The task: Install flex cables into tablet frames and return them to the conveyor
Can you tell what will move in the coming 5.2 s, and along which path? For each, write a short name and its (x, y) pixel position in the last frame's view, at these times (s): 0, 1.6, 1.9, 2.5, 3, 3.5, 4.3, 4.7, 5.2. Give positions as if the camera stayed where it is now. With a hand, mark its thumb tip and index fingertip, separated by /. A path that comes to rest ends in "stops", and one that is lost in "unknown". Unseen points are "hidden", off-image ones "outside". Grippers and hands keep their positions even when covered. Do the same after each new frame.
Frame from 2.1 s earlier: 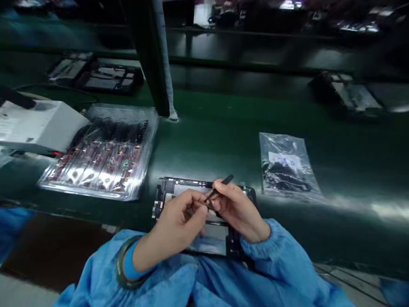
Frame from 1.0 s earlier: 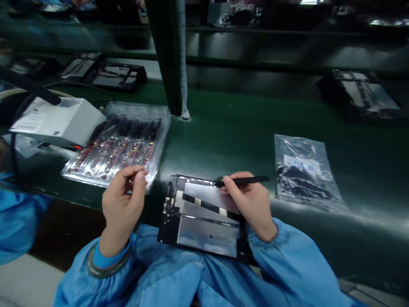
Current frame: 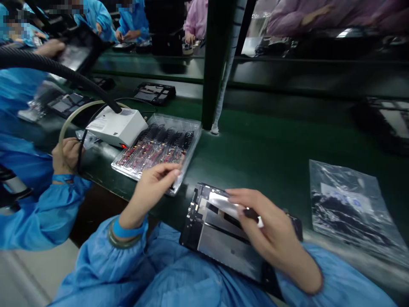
black tweezers: (249, 213) (105, 189) (114, 174) (217, 219) (239, 223) (258, 221) (243, 223) (253, 234) (253, 232)
thin black flex cable: (177, 174) hidden hidden (199, 207) (210, 213) (237, 218) (243, 200) (246, 208) (246, 206)
right hand: (241, 208)/(229, 204) (102, 191)/(89, 193) (112, 181)/(106, 177) (203, 206)/(197, 204) (225, 215)/(220, 219) (260, 212)/(254, 201) (259, 217)/(248, 207) (268, 226)/(255, 214) (264, 222)/(255, 212)

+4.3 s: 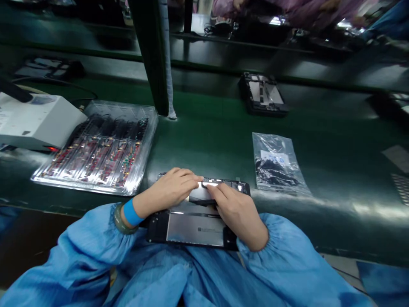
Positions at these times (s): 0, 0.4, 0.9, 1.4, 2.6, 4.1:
black tweezers: (206, 202) (215, 209) (214, 208) (214, 207) (259, 218) (284, 203)
black tablet frame with silver panel: (198, 213) (198, 213) (198, 213) (198, 213) hidden (220, 202)
black foam pad: hidden hidden hidden hidden (203, 216) (253, 238)
right hand: (218, 193)/(209, 187) (225, 199)/(215, 191) (222, 196)/(215, 190) (221, 195)/(216, 189) (243, 224)/(233, 199) (281, 198)/(253, 190)

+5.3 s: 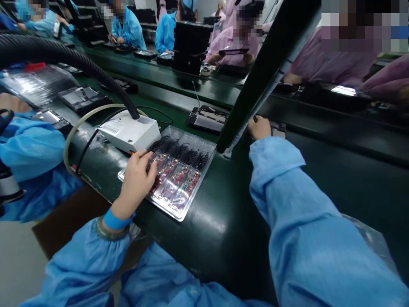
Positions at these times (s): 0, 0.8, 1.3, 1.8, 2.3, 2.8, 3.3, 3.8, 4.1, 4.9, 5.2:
black tweezers: hidden (259, 241) (233, 240) (229, 239) (217, 260) (181, 267) (286, 280) (206, 273) outside outside outside
thin black flex cable: hidden hidden hidden (150, 150) (175, 196) (193, 224) (185, 217) (194, 219) (223, 238) (224, 218) (224, 218)
left hand: (156, 164)/(154, 154) (152, 157)/(149, 153) (152, 157)/(147, 152) (149, 154)/(149, 154) (177, 208)/(184, 211) (189, 238)/(189, 251) (182, 227)/(187, 239) (192, 236)/(203, 238) (214, 255)/(223, 264) (237, 240)/(230, 235) (233, 240)/(231, 236)

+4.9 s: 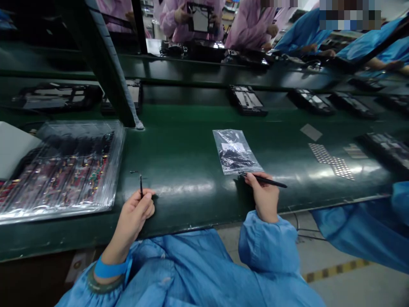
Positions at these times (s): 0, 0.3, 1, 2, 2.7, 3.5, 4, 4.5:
black tweezers: (265, 180) (267, 180) (215, 187) (174, 195) (241, 178) (257, 181) (260, 182) (242, 178)
black tablet frame with silver panel: (247, 99) (247, 99) (247, 99) (247, 99) (247, 99) (226, 90) (213, 89) (182, 200)
thin black flex cable: (141, 183) (141, 183) (162, 191) (150, 199) (174, 182) (177, 123) (178, 97) (125, 169)
left hand: (154, 192)/(155, 192) (153, 194)/(155, 193) (170, 202)/(175, 190) (166, 212)/(166, 215) (186, 193)/(187, 193) (215, 98)/(215, 102) (195, 93)/(191, 102) (142, 169)/(140, 182)
right hand: (248, 173)/(253, 173) (251, 172)/(256, 172) (204, 187)/(206, 189) (168, 192)/(171, 200) (232, 175)/(234, 177) (247, 175)/(243, 181) (247, 176)/(243, 181) unknown

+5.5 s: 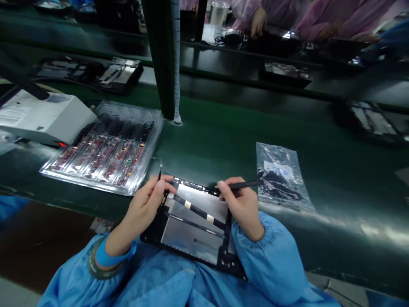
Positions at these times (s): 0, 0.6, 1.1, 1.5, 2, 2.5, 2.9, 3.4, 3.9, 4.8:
black tweezers: (238, 185) (219, 211) (215, 228) (286, 211) hidden hidden hidden hidden (218, 223) (228, 231)
thin black flex cable: (160, 172) (200, 191) (198, 203) (256, 190) (203, 189) (208, 194) (212, 201) (214, 199) hidden hidden
left hand: (167, 182)/(174, 182) (194, 198)/(198, 192) (192, 200)/(191, 208) (131, 161)/(132, 165) (187, 195)/(190, 192) (197, 203)/(199, 201) (196, 200)/(208, 195) stops
right hand: (221, 182)/(221, 186) (208, 196)/(202, 197) (206, 210)/(200, 216) (254, 196)/(251, 192) (217, 204)/(211, 195) (217, 206)/(211, 198) (231, 217)/(220, 206) (229, 212)/(221, 203) (230, 212)/(222, 202) (243, 220)/(231, 207)

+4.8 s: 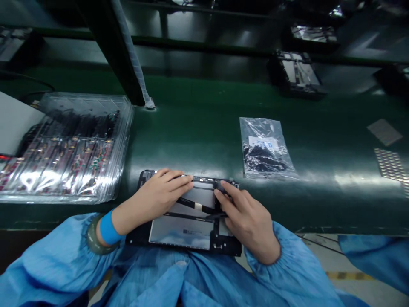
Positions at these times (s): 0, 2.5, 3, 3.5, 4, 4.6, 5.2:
black tweezers: (216, 217) (267, 205) (281, 144) (217, 114) (195, 198) stops
black tablet frame with silver panel: (185, 212) (200, 206) (210, 140) (136, 34) stops
black foam pad: hidden (238, 221) (214, 157) hidden hidden hidden hidden
left hand: (179, 191)/(193, 185) (176, 157)/(171, 172) (148, 158)/(147, 145) (93, 183)/(98, 173) (48, 157)/(32, 153) (32, 158)/(21, 158) (23, 157)/(29, 158)
right hand: (230, 203)/(217, 192) (250, 205)/(237, 194) (254, 132)/(261, 146) (203, 112)/(202, 113) (187, 200)/(183, 193) stops

